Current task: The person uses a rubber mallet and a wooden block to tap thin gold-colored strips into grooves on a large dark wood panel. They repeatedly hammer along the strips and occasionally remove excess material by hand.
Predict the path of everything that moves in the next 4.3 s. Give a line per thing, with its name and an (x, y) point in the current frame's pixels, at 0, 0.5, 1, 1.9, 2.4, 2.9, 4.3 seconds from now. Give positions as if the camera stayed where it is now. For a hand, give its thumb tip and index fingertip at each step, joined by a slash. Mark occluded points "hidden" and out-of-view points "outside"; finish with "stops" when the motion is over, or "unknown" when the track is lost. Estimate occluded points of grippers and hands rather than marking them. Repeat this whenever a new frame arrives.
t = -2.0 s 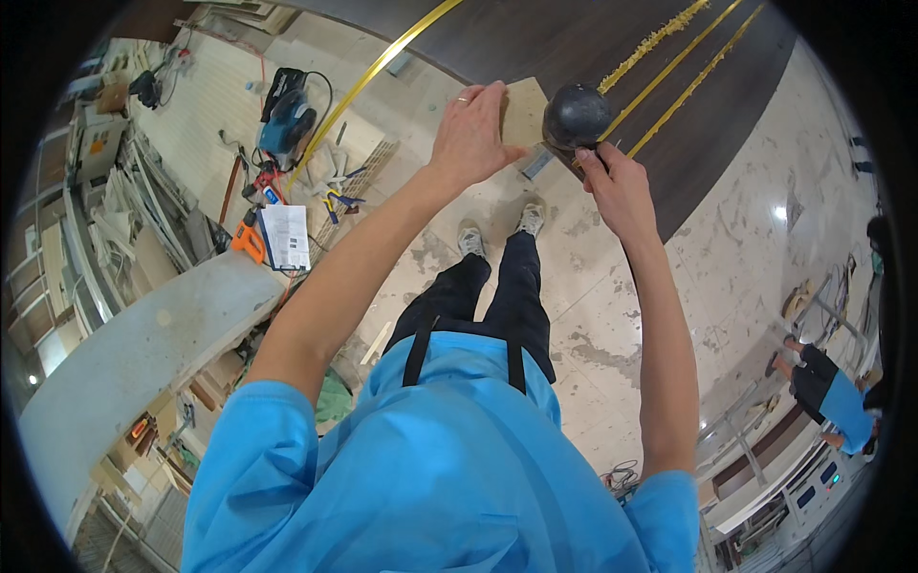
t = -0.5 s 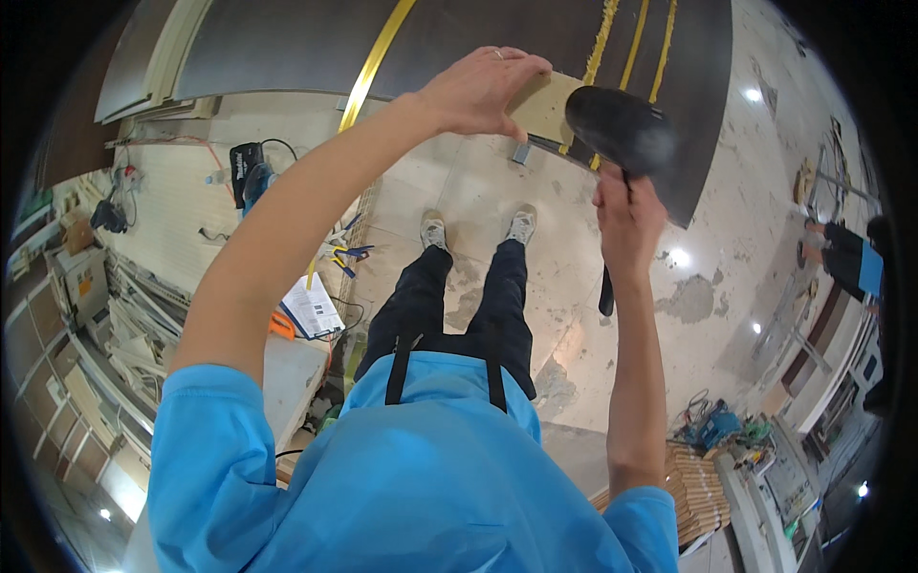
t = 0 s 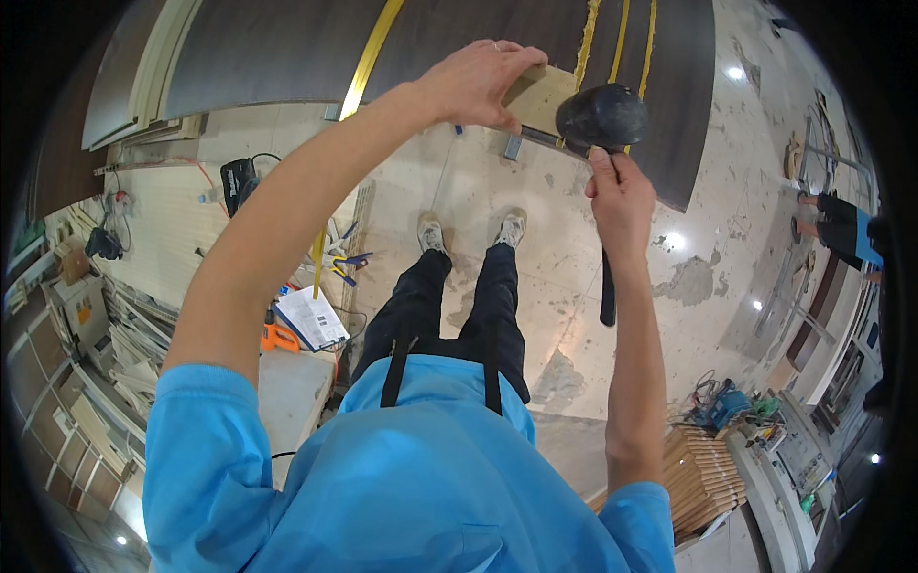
black rubber mallet: (602, 122) (611, 118) (658, 119) (608, 124) (645, 114) (641, 95) (663, 44)
square light wooden block: (542, 100) (540, 100) (538, 98) (547, 101) (549, 96) (554, 88) (564, 49)
left hand: (513, 118)/(545, 59) (513, 118)/(542, 58) (517, 123)/(541, 61) (524, 122)/(551, 62) (526, 121)/(551, 58) (531, 113)/(558, 54) (539, 75)/(558, 12)
right hand: (594, 148)/(592, 163) (598, 151)/(595, 161) (639, 150)/(621, 154) (598, 150)/(596, 163) (620, 142)/(606, 149) (627, 110)/(613, 128) (654, 61)/(642, 72)

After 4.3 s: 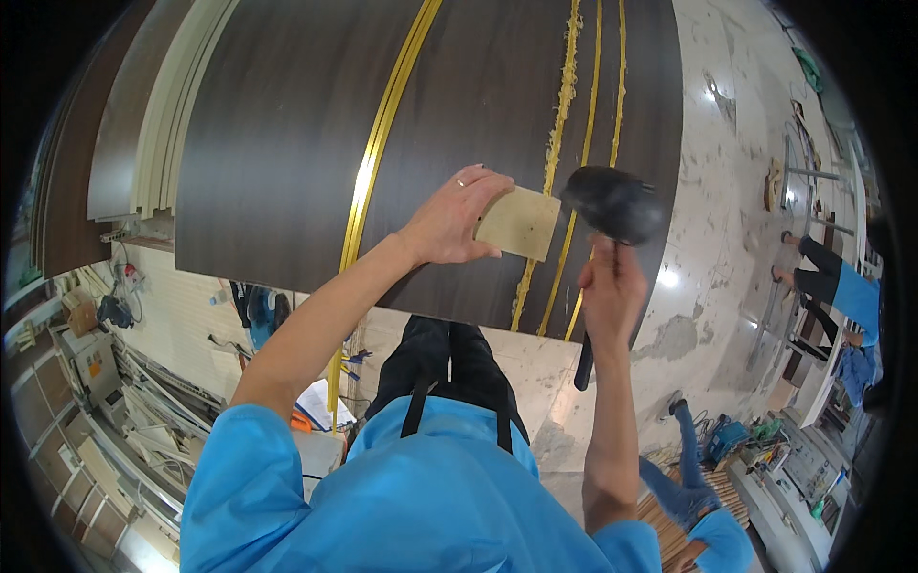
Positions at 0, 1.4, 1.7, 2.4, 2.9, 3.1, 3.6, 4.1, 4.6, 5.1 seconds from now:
black rubber mallet: (612, 208) (635, 88) (603, 80) (686, 27) (664, 21) (646, 91) (636, 225) (623, 319) (584, 324) (535, 319)
square light wooden block: (518, 222) (553, 103) (556, 76) (562, 42) (559, 33) (550, 68) (503, 233) (497, 283) stops
left hand: (496, 249)/(512, 182) (534, 128)/(540, 71) (543, 102)/(546, 50) (550, 64)/(547, 18) (549, 56)/(538, 13) (536, 94)/(534, 40) (489, 271)/(484, 209) (475, 311)/(487, 256) stops
right hand: (599, 237)/(589, 242) (623, 105)/(611, 125) (607, 90)/(599, 113) (649, 47)/(639, 67) (651, 40)/(633, 58) (636, 114)/(621, 122) (631, 264)/(618, 251) (596, 365)/(591, 344) (555, 360)/(555, 346) (538, 348)/(540, 339)

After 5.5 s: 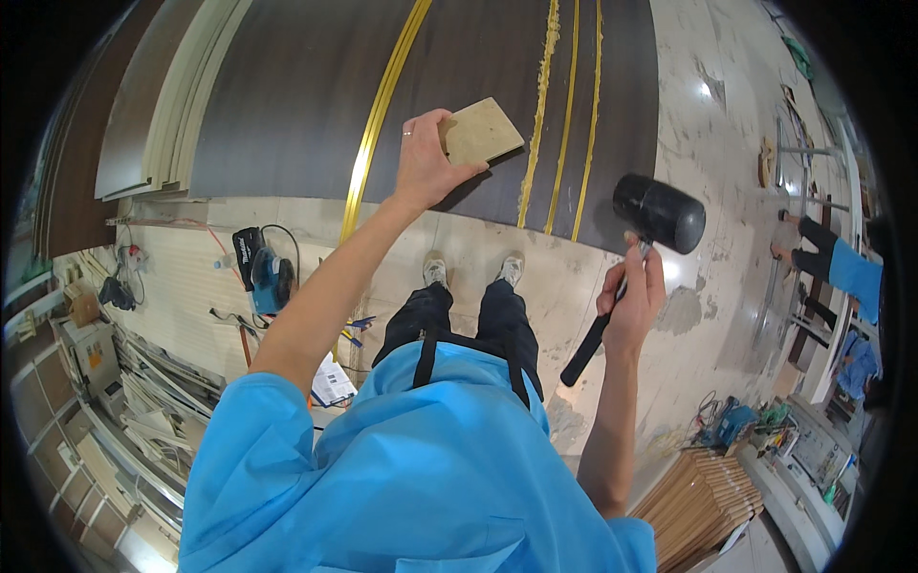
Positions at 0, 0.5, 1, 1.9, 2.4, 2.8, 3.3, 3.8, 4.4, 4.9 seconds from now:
black rubber mallet: (657, 216) (698, 171) (709, 50) (557, 2) (543, 15) outside outside outside outside outside
square light wooden block: (480, 133) (517, 94) (528, 42) (523, 44) (530, 37) (533, 18) outside outside outside outside
left hand: (481, 169)/(452, 120) (536, 117)/(484, 96) (554, 49)/(496, 44) (578, 73)/(491, 44) (570, 67)/(492, 31) (564, 42)/(501, 11) (567, 28)/outside (567, 18)/outside (565, 2)/outside outside
right hand: (632, 249)/(621, 237) (692, 202)/(685, 194) (725, 94)/(710, 74) (592, 11)/(571, 6) (580, 20)/(562, 19) outside outside outside outside outside

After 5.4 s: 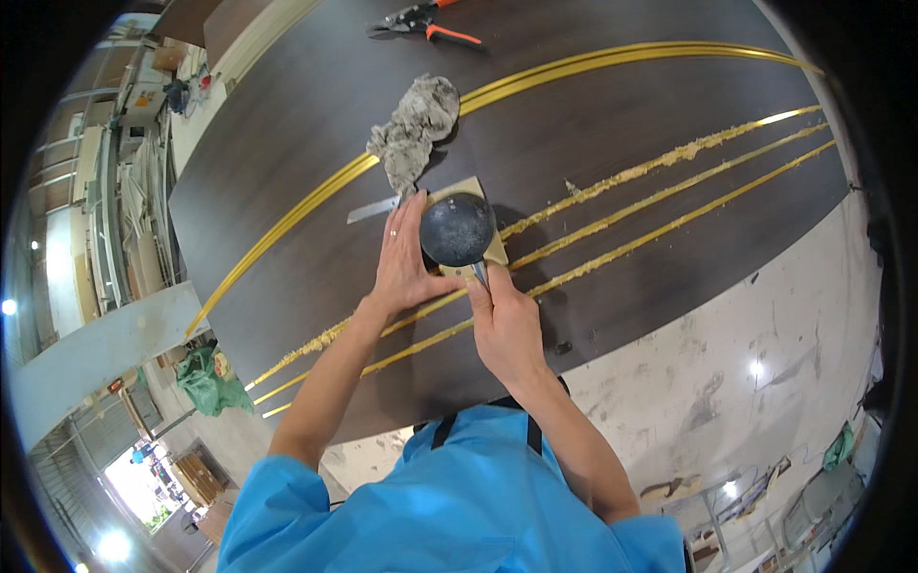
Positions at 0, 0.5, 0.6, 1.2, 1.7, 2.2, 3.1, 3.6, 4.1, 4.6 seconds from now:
black rubber mallet: (458, 232) (500, 220) (512, 211) (576, 190) (610, 163) (674, 142) (715, 122) (753, 122) (766, 110) (778, 114)
square light wooden block: (462, 226) (496, 207) (504, 205) (549, 185) (596, 164) (632, 149) (695, 128) (714, 118) (732, 117) (743, 112)
left hand: (460, 283)/(423, 200) (494, 264)/(462, 170) (501, 263)/(463, 166) (543, 241)/(513, 140) (589, 223)/(560, 122) (626, 203)/(604, 104) (690, 175)/(673, 88) (715, 166)/(695, 82) (731, 158)/(708, 77) (743, 152)/(722, 73)
right hand: (471, 286)/(479, 268) (496, 263)/(498, 251) (505, 252)/(510, 247) (567, 234)/(565, 232) (615, 209)/(614, 199) (674, 180)/(666, 180) (726, 158)/(721, 162) (761, 147)/(753, 153) (769, 142)/(763, 152) (782, 137)/(774, 142)

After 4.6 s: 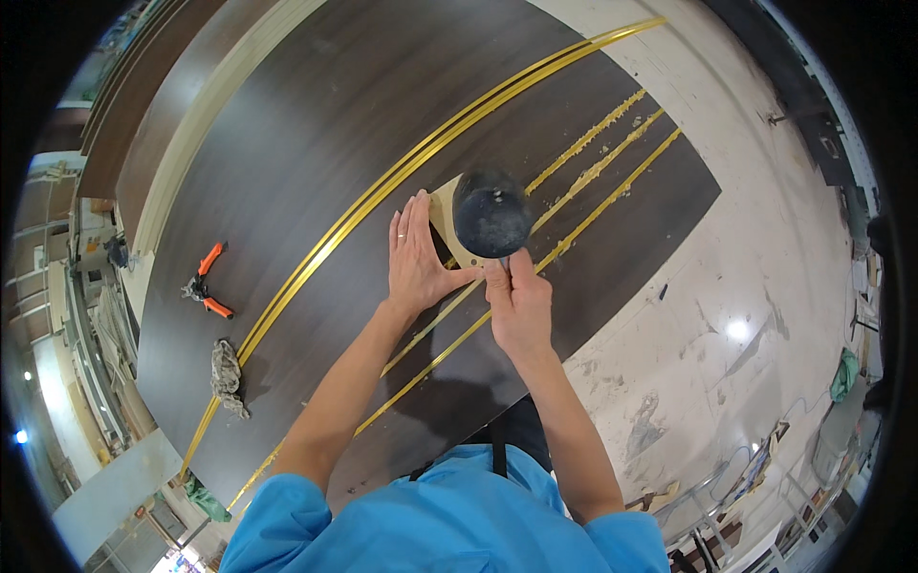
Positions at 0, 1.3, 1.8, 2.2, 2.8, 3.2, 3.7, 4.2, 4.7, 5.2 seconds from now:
black rubber mallet: (491, 215) (579, 132) (593, 109) (608, 98) (632, 95) (646, 89) (735, 157) (707, 98) (657, 112) (636, 127)
square light wooden block: (469, 221) (552, 144) (581, 119) (594, 108) (609, 97) (611, 93) (624, 135) (627, 104) (620, 104) (594, 117)
left hand: (483, 271)/(424, 193) (559, 196)/(515, 115) (584, 173)/(538, 96) (596, 160)/(553, 83) (613, 143)/(571, 70) (610, 130)/(576, 64) (619, 183)/(587, 105) (632, 147)/(592, 79) (628, 148)/(589, 81) (602, 171)/(563, 99)
right hand: (489, 258)/(492, 260) (590, 155)/(586, 165) (600, 145)/(598, 158) (616, 130)/(611, 142) (631, 122)/(625, 139) (650, 118)/(638, 128) (721, 181)/(707, 186) (699, 133)/(688, 134) (665, 142)/(660, 146) (645, 157)/(638, 155)

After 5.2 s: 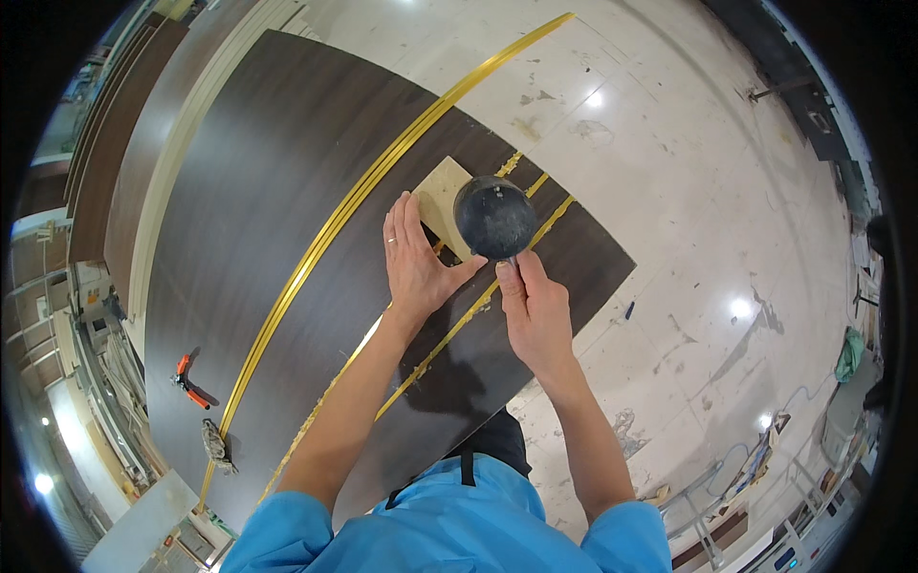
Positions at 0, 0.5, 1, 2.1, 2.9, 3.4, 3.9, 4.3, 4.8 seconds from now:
black rubber mallet: (495, 221) (458, 251) (451, 268) (463, 409) (297, 348) (282, 363) (282, 363) hidden hidden
square light wooden block: (455, 208) (438, 227) (425, 246) (279, 436) (255, 416) stops
left hand: (478, 263)/(415, 196) (463, 286)/(398, 221) (454, 300)/(386, 237) (308, 453)/(256, 439) (359, 473)/(331, 457) (362, 470)/(336, 460) (340, 475)/(314, 477) (310, 486)/(294, 503) (306, 484)/(289, 510)
right hand: (501, 265)/(504, 252) (478, 293)/(483, 280) (460, 308)/(463, 299) (474, 429)/(474, 418) (337, 328)/(315, 324) (354, 411)/(333, 400) (376, 430)/(374, 427) (377, 432)/(377, 429) (372, 429)/(371, 424)

